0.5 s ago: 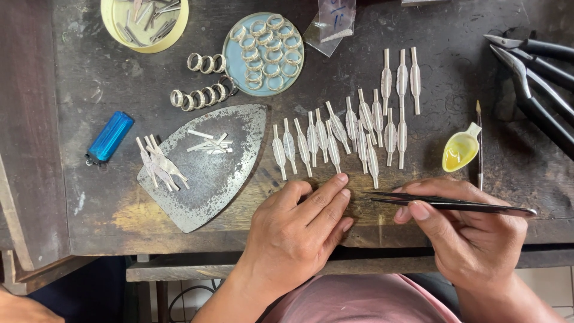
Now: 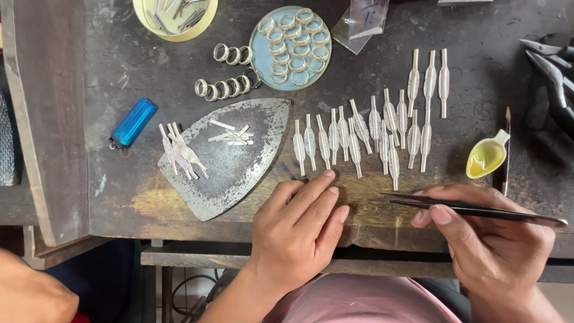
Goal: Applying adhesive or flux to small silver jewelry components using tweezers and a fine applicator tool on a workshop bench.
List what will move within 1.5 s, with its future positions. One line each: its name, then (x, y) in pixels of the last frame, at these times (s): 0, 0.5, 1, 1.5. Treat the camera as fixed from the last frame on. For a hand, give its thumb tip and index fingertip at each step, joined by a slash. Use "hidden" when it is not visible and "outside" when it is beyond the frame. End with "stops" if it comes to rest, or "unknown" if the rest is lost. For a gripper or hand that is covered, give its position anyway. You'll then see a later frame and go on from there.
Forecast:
flat leaf-shaped silver strip: (324, 144) (329, 184) (326, 188) (314, 202)
left hand: (347, 206)/(337, 191) (344, 228)/(336, 223) (323, 205)/(318, 205) (312, 242)/(298, 227)

